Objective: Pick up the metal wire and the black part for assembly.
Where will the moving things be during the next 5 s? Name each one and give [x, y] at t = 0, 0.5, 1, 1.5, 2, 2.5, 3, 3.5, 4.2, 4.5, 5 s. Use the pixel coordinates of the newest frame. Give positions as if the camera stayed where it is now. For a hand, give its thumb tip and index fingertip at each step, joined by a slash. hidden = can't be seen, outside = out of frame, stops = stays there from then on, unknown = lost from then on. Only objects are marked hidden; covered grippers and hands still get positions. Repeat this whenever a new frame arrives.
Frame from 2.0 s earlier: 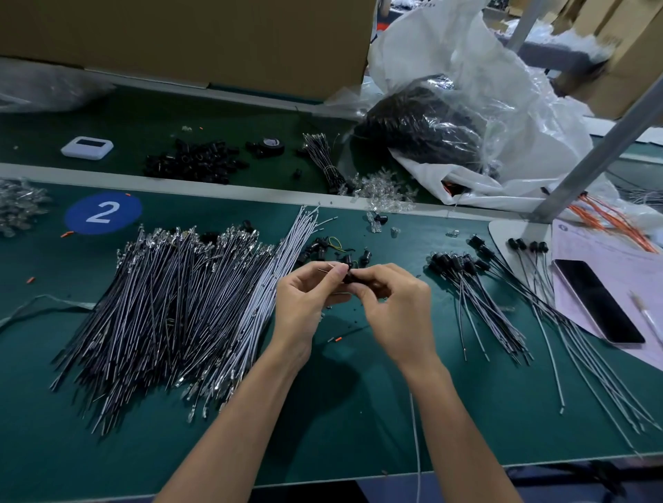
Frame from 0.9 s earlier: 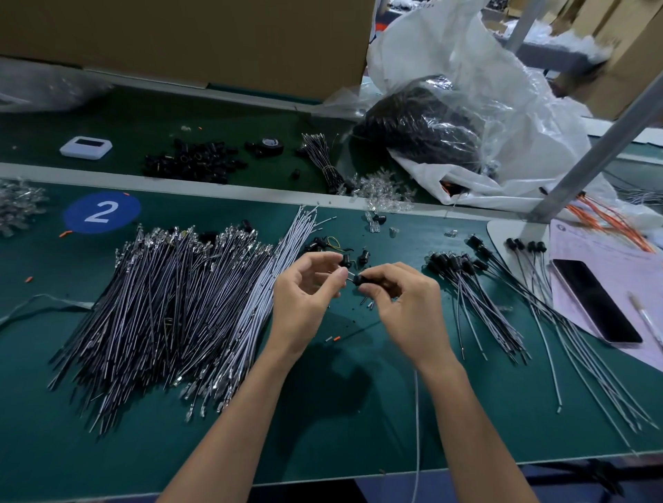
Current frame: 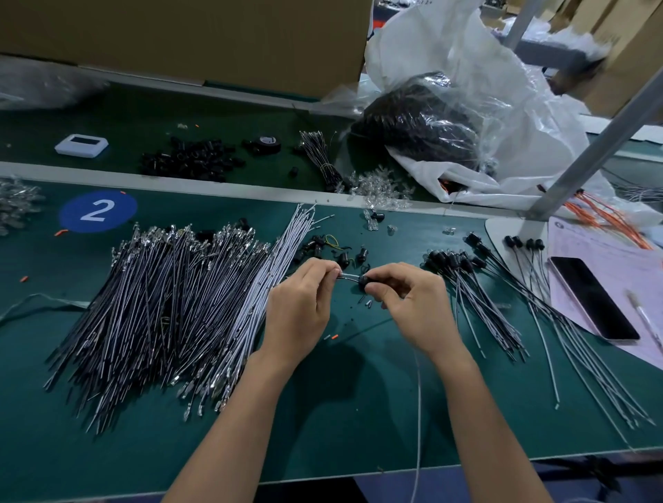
black socket with attached wires: [363, 281] [359, 264] [353, 284] [386, 294] [592, 197] [371, 276] [348, 263] [361, 276] [360, 278] [360, 279] [354, 281]
left hand: [333, 266]/[334, 269] [357, 265]/[359, 256] [285, 216]/[291, 212] [173, 176]/[179, 174] [224, 237]/[242, 210] [375, 266]/[378, 254] [357, 265]/[350, 246] [354, 261]/[355, 253] [354, 268]/[352, 257] stops
right hand: [367, 286]/[363, 280] [357, 268]/[356, 263] [351, 290]/[355, 285] [383, 302]/[387, 297] [598, 197]/[578, 184] [366, 283]/[376, 242] [369, 292]/[363, 292] [365, 291]/[361, 289] [365, 291]/[360, 288] [367, 291]/[357, 286] [356, 297]/[350, 291]

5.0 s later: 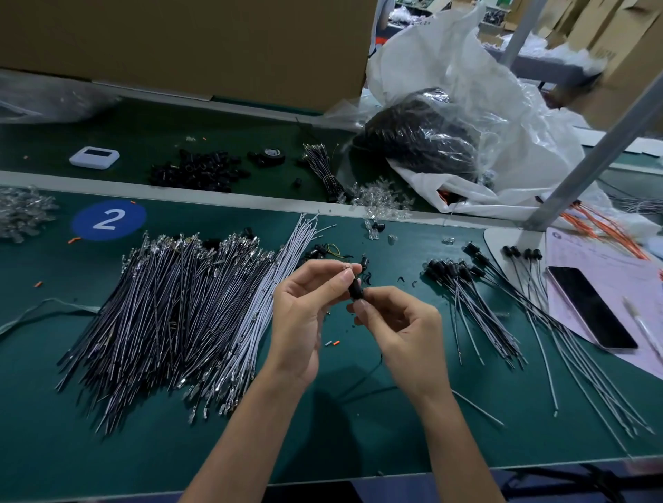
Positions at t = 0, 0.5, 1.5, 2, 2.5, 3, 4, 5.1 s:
black socket with attached wires: [355, 288] [358, 296] [366, 279] [336, 242] [343, 269] [345, 274] [343, 270] [352, 277]
small clear plastic piece: hidden hidden hidden hidden hidden [377, 219] [352, 264] [358, 273]
left hand: [351, 275]/[354, 269] [355, 288]/[356, 285] [390, 301]/[378, 266] [351, 259]/[351, 241] [345, 280]/[341, 271] [346, 283]/[346, 269] [345, 278]/[344, 267] [352, 284]/[350, 272]
right hand: [357, 303]/[351, 297] [357, 305]/[352, 297] [364, 293]/[368, 312] [358, 301]/[355, 309] [396, 280]/[386, 283] [394, 228]/[377, 214] [354, 268]/[363, 261] [364, 273]/[360, 275]

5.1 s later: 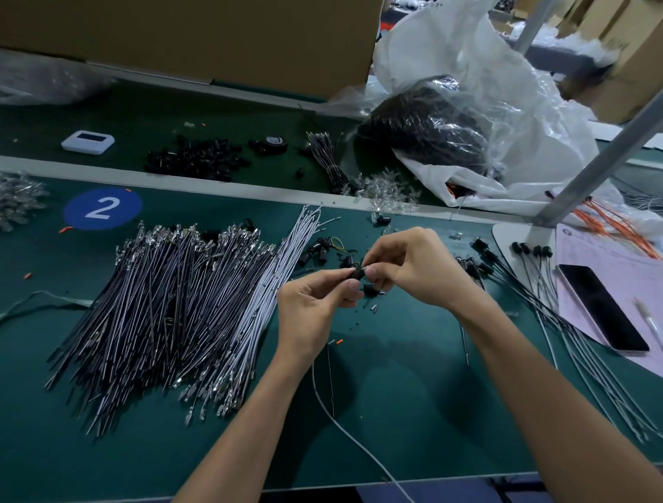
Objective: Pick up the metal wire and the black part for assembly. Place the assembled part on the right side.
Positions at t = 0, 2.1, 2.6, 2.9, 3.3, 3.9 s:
long white wire: hidden hidden hidden hidden [271, 275] [382, 246]
left hand: [358, 280]/[356, 269] [327, 256]/[345, 258] [292, 266]/[293, 244] [282, 277]/[264, 271] [262, 265]/[260, 270] [357, 300]/[355, 300]
right hand: [369, 270]/[365, 271] [588, 223]/[587, 225] [410, 276]/[400, 266] [370, 304]/[360, 298] [368, 304]/[356, 297] [377, 222]/[355, 226]

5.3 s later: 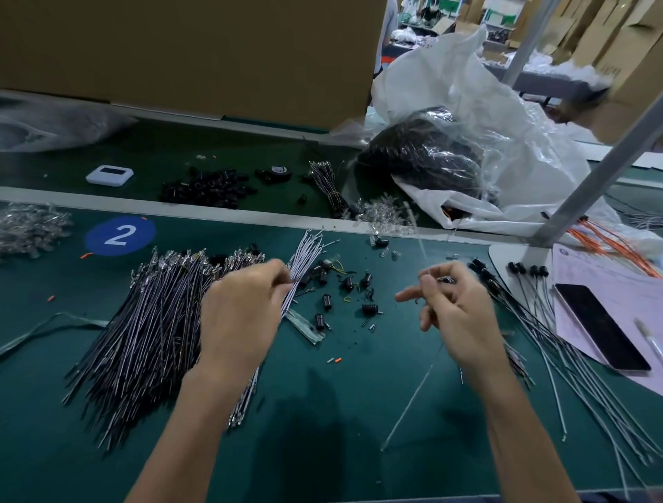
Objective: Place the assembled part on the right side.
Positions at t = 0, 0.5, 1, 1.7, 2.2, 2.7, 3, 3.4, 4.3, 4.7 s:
long white wire: [439, 337] [382, 347] [394, 368] [406, 384] [428, 373] [416, 377] [414, 377] [415, 378] [421, 370] [417, 369]
short dark wire: [286, 282] [353, 300] [362, 318] [376, 319] [389, 320] [371, 318] [369, 319] [371, 322] [369, 318] [365, 315]
black plastic socket: [327, 302] hidden hidden hidden [328, 295] [334, 287] [339, 291] [342, 291] [347, 297] [347, 296]
left hand: [289, 282]/[288, 281] [348, 299]/[341, 281] [353, 300]/[361, 295] [343, 299]/[347, 290] [332, 298]/[332, 285] [331, 290]/[333, 278] [336, 293]/[339, 281] [339, 295]/[340, 281] [348, 301]/[351, 287] [348, 301]/[351, 286]
right hand: [421, 275]/[419, 280] [378, 322]/[374, 325] [378, 339]/[368, 336] [381, 336]/[380, 333] [394, 335]/[396, 336] [377, 333]/[378, 333] [373, 331]/[374, 330] [375, 334]/[376, 334] [374, 323]/[372, 324] [369, 319]/[368, 323]

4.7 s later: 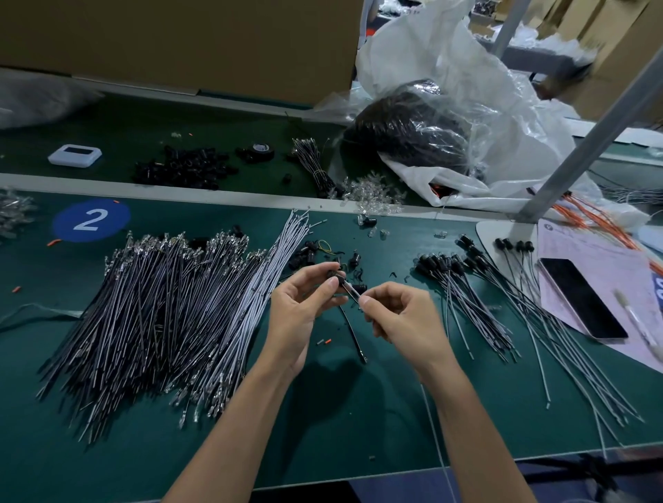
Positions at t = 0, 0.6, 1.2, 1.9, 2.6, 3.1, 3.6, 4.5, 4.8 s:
long white wire: [408, 347] [354, 289] [417, 338] [359, 284] [421, 349] [426, 356] [425, 358] [431, 359] [425, 358]
short dark wire: [354, 296] [348, 293] [350, 291] [359, 284] [346, 282] [353, 277] [351, 276] [351, 282] [357, 268]
left hand: [337, 281]/[340, 266] [331, 280]/[331, 269] [333, 280]/[330, 270] [325, 274]/[322, 265] [329, 271]/[331, 266] [330, 276]/[334, 269] [325, 277]/[330, 263] [333, 280]/[347, 279] [324, 275]/[331, 266]
right hand: [359, 299]/[358, 303] [358, 287]/[353, 298] [356, 288]/[355, 299] [340, 281]/[346, 272] [348, 282]/[347, 285] [359, 278]/[356, 282] [358, 281]/[355, 283] [357, 286]/[353, 286] [364, 275]/[362, 276]

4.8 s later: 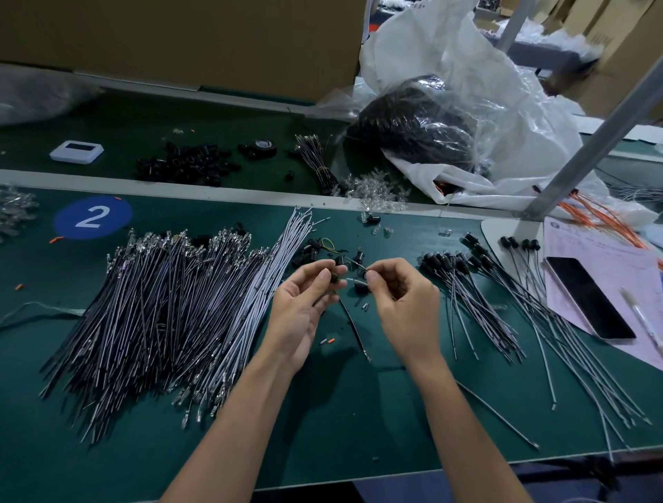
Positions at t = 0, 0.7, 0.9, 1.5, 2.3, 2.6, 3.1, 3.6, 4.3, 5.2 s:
long white wire: [430, 358] [426, 364] [426, 364] [423, 369] [376, 318] [375, 316] [376, 319] [394, 339] [381, 361] [334, 283]
short dark wire: [362, 267] [357, 265] [354, 265] [358, 264] [367, 266] [355, 292] [351, 288] [351, 286] [350, 290] [331, 282]
black plastic socket: [334, 277] [341, 276] [344, 277] [345, 281] [337, 275] [329, 270] [333, 275] [345, 283] [348, 290] [373, 309]
left hand: [328, 273]/[335, 264] [340, 281]/[341, 264] [346, 284]/[346, 266] [345, 283]/[341, 271] [334, 280]/[335, 263] [327, 278]/[323, 264] [324, 271]/[321, 266] [338, 279]/[340, 268] [341, 276]/[350, 271] [290, 244]/[298, 245]
right hand: [369, 273]/[367, 274] [364, 270]/[360, 270] [361, 269]/[359, 270] [365, 270]/[362, 273] [372, 271]/[369, 276] [359, 291]/[360, 294] [357, 292]/[356, 294] [342, 292]/[350, 280] [330, 303]/[344, 265] [361, 319]/[374, 315]

